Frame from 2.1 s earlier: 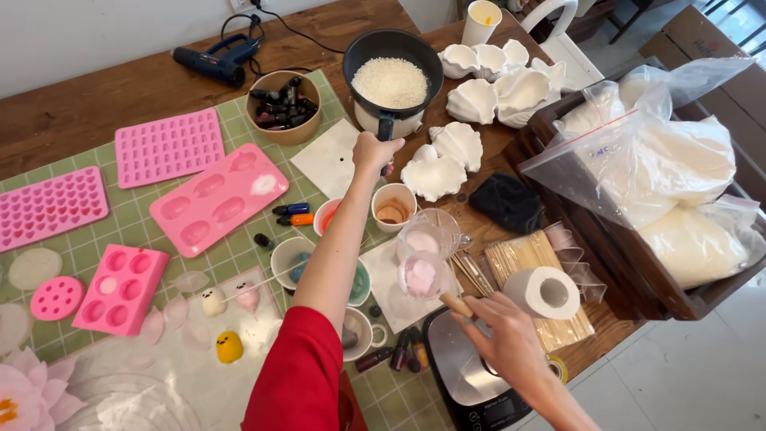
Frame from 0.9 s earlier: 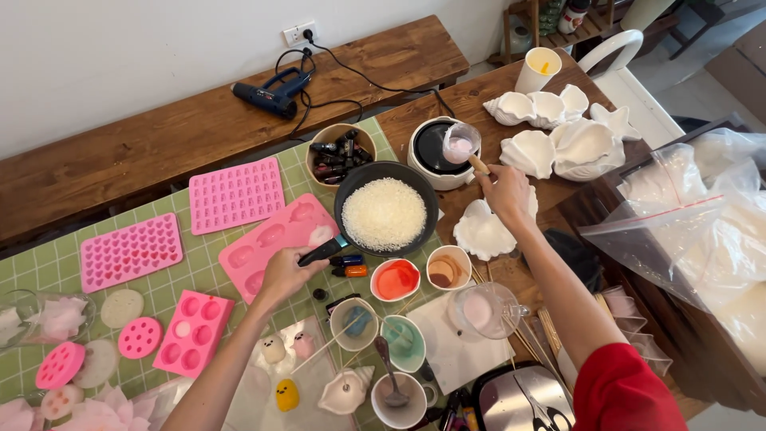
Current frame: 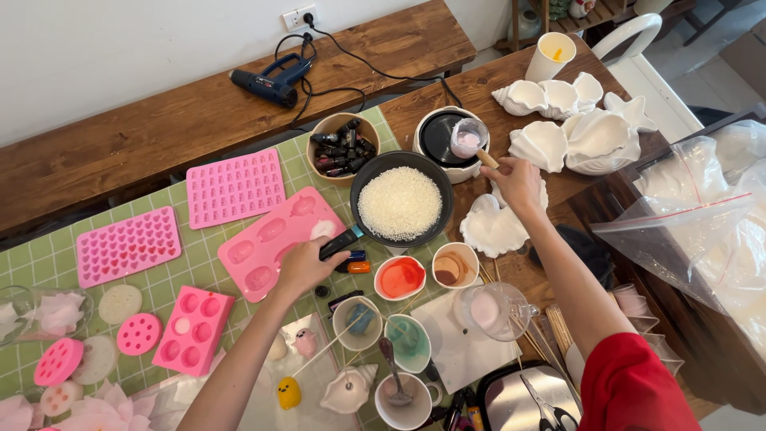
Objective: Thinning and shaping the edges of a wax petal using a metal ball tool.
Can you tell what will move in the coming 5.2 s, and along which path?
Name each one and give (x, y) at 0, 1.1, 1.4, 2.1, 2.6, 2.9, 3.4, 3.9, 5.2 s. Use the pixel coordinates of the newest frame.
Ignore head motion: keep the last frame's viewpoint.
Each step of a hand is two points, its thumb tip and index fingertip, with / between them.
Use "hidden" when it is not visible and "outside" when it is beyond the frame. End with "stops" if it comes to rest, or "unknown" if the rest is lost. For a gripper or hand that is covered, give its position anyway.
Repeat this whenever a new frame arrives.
black saucepan of wax pellets: (401, 199) (601, 106) (601, 106) (601, 106) (601, 106) hidden hidden hidden hidden
small wooden-handled ladle with pink wax: (468, 139) hidden hidden (608, 135) (608, 135) hidden hidden hidden hidden
pale pink wax petal: hidden (302, 287) (302, 283) (303, 274) (304, 268) (313, 331) (358, 370) (361, 360) (357, 368)
white silicone petal veiner, upper half: hidden outside outside (370, 402) (377, 394) (374, 339) (350, 337) (345, 343) (337, 355)
left hand: (347, 256)/(336, 250) (294, 278)/(300, 270) (303, 264)/(321, 251) (317, 260)/(316, 256) (300, 255)/(297, 251) (301, 312)/(300, 308) (357, 353)/(354, 354) (357, 349)/(360, 337) (356, 382)/(353, 363)
right hand: (481, 171)/(498, 162) (398, 362)/(385, 341) (392, 409)/(386, 389) outside/(383, 424) outside/(395, 418) (414, 314)/(409, 310) (388, 292)/(387, 294) (385, 306)/(384, 304) (386, 333)/(385, 326)

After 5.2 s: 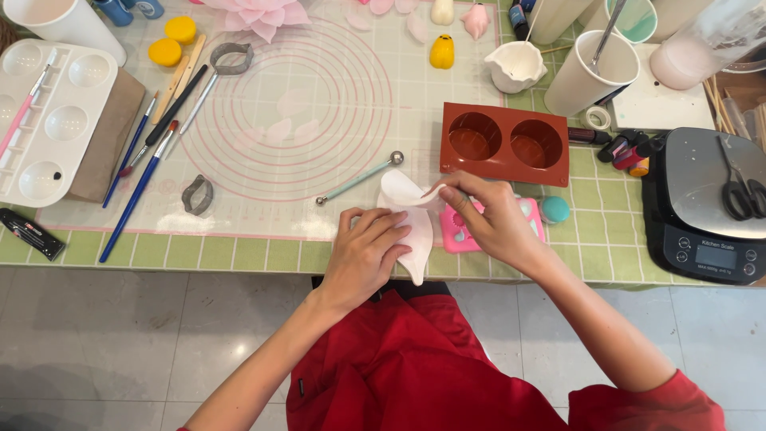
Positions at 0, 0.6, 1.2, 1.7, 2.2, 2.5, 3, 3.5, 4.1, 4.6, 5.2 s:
white silicone petal veiner, upper half: (407, 192) (403, 200) (403, 203) (402, 214) (403, 219) (403, 219) (404, 215) (403, 211) stops
white silicone petal veiner, lower half: (414, 239) (414, 239) (414, 239) (414, 239) hidden hidden hidden hidden (394, 219) (388, 217) (381, 213)
left hand: (406, 249)/(404, 230) (401, 248)/(400, 231) (404, 262)/(398, 245) (386, 253)/(392, 228) (379, 257)/(395, 241) (411, 291)/(410, 269) (419, 266)/(419, 259) (403, 253)/(404, 247) (412, 257)/(407, 228) (389, 247)/(396, 242) (389, 237)/(398, 221)
right hand: (444, 194)/(441, 190) (438, 225)/(425, 215) (439, 229)/(426, 220) (421, 264)/(417, 252) (422, 282)/(414, 256) (429, 286)/(420, 249) (432, 277)/(423, 249) (439, 259)/(426, 239) (447, 248)/(443, 227) (439, 254)/(423, 213) (448, 232)/(425, 222)

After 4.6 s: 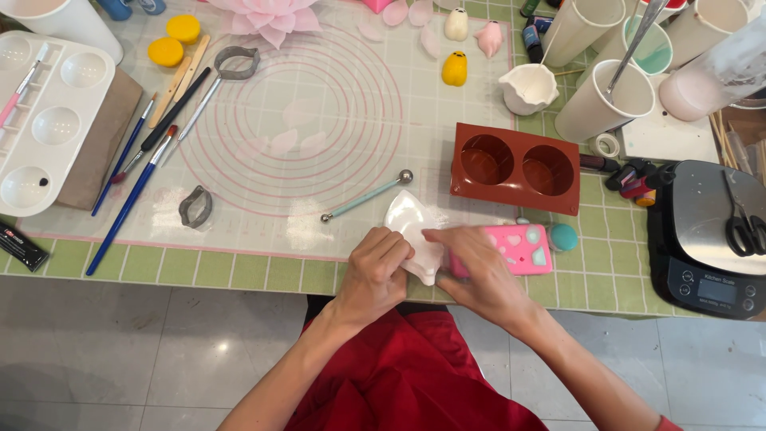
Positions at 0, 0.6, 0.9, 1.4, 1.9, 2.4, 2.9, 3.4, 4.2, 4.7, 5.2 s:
white silicone petal veiner, lower half: (421, 261) (420, 256) (417, 253) (418, 250) (419, 248) (421, 251) (423, 254) (427, 248) (426, 245) (424, 251) (420, 261)
left hand: (394, 263)/(402, 259) (393, 252)/(405, 238) (392, 246)/(403, 240) (386, 245)/(397, 240) (408, 253)/(408, 235) (413, 246)/(411, 237) (410, 250)/(404, 249) (404, 245)/(410, 237) (407, 246)/(412, 232) (402, 260)/(413, 232) (420, 244)/(417, 244)
right hand: (444, 272)/(431, 230) (454, 250)/(432, 239) (442, 251)/(426, 231) (448, 254)/(426, 229) (442, 246)/(427, 231) (429, 251)/(426, 229) (431, 276)/(426, 231) (449, 249)/(428, 229) (423, 259)/(422, 226) (432, 251)/(424, 229) (452, 259)/(430, 227)

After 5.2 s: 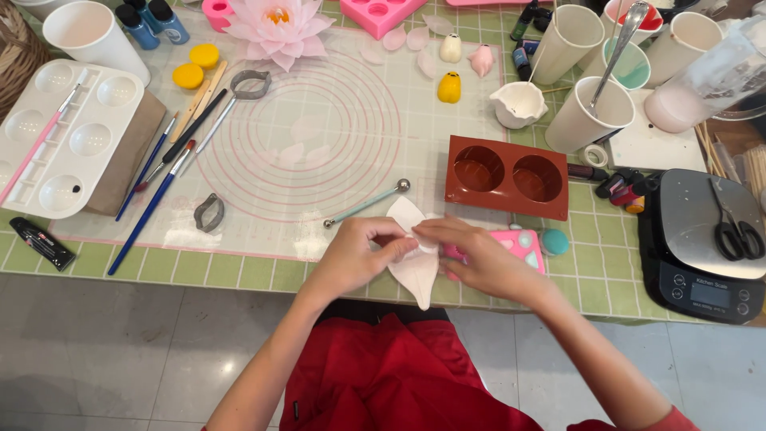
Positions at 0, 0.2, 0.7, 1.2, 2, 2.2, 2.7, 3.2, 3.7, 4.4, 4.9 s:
pale pink wax petal: hidden (415, 236) (415, 235) (424, 239) (507, 267) (494, 265) (453, 229) (452, 239) (451, 248) (462, 233) (467, 225)
metal ball tool with teal handle: (366, 205) (366, 205) (366, 205) (366, 205) (366, 205) (366, 205) (366, 205) (366, 205) (366, 205) (427, 242) (435, 243)
white silicone petal veiner, upper half: (409, 225) (413, 218) (421, 218) (425, 215) (430, 246) stops
left hand: (411, 246)/(410, 247) (399, 211)/(402, 222) (414, 216)/(410, 231) (430, 219)/(423, 222) (458, 266)/(484, 217) (465, 284)/(491, 243) (438, 224)/(451, 208) (442, 253)/(461, 244) (352, 195)/(358, 178) (406, 252)/(402, 242) (408, 253)/(414, 247)
right hand: (443, 262)/(421, 231) (462, 247)/(451, 220) (432, 238)/(411, 255) (438, 252)/(423, 256) (536, 284)/(530, 281) (534, 281)/(524, 277) (488, 192)/(431, 196) (449, 218)/(412, 216) (500, 197)/(419, 190) (522, 183)/(432, 171) (534, 181)/(434, 171)

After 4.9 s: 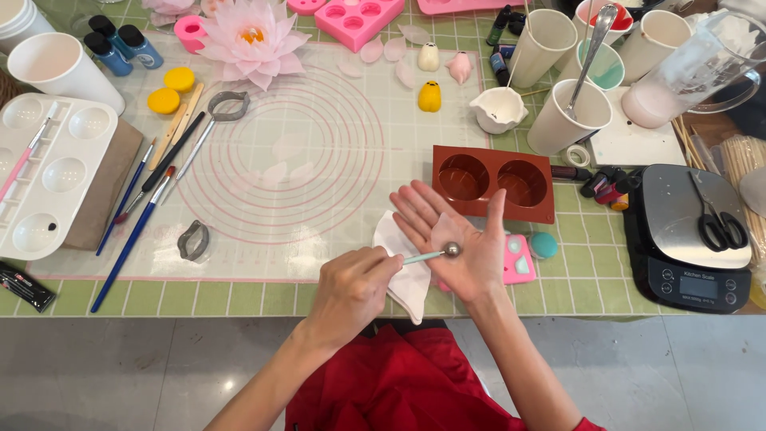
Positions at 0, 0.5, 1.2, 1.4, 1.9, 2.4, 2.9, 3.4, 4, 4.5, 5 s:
metal ball tool with teal handle: (413, 260) (413, 245) (413, 245) (405, 246) (404, 239) (405, 249) (413, 263) (407, 252) (424, 263) (422, 259) (418, 265)
left hand: (390, 268)/(396, 262) (405, 255)/(399, 250) (402, 255)/(395, 252) (395, 251)/(387, 249) (393, 249)/(388, 246) (393, 261)/(387, 254) (391, 271)/(396, 268) (393, 261)/(391, 261) (418, 276)/(409, 273) (408, 267)/(415, 281) (405, 274)/(400, 273)
right hand: (509, 189)/(412, 183) (510, 190)/(408, 194) (512, 188)/(421, 191) (513, 189)/(421, 190) (509, 186)/(418, 187) (515, 180)/(421, 180) (514, 177)/(427, 177) (493, 182)/(422, 185) (517, 183)/(419, 180) (516, 182)/(430, 175) (521, 184)/(423, 175)

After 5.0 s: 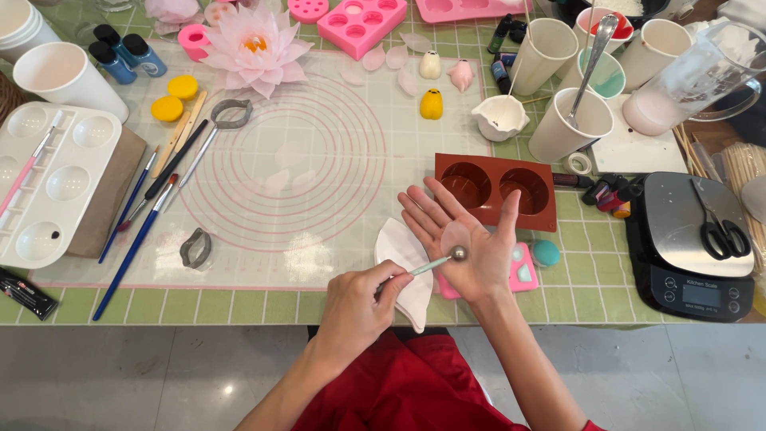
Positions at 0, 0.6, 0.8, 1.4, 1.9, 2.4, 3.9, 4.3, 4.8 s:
pale pink wax petal: (455, 241) (454, 243) (453, 240) (454, 249) (416, 250) (410, 252) (393, 259) (391, 258) (395, 242)
metal ball tool with teal handle: (421, 269) (422, 269) (418, 261) (354, 239) (348, 246) stops
left hand: (408, 278)/(403, 278) (418, 277)/(405, 282) (405, 263)/(397, 277) (357, 249)/(344, 244) (409, 235)/(401, 235) (391, 256)/(396, 236) (376, 246)/(377, 241) (373, 244)/(376, 239) (385, 234)/(386, 223)
right hand: (524, 189)/(426, 179) (515, 192)/(415, 188) (509, 190)/(411, 189) (509, 193)/(419, 180) (477, 194)/(399, 191) (415, 251)/(391, 255) (403, 254)/(383, 248) (403, 255)/(391, 242) (414, 238)/(401, 223)

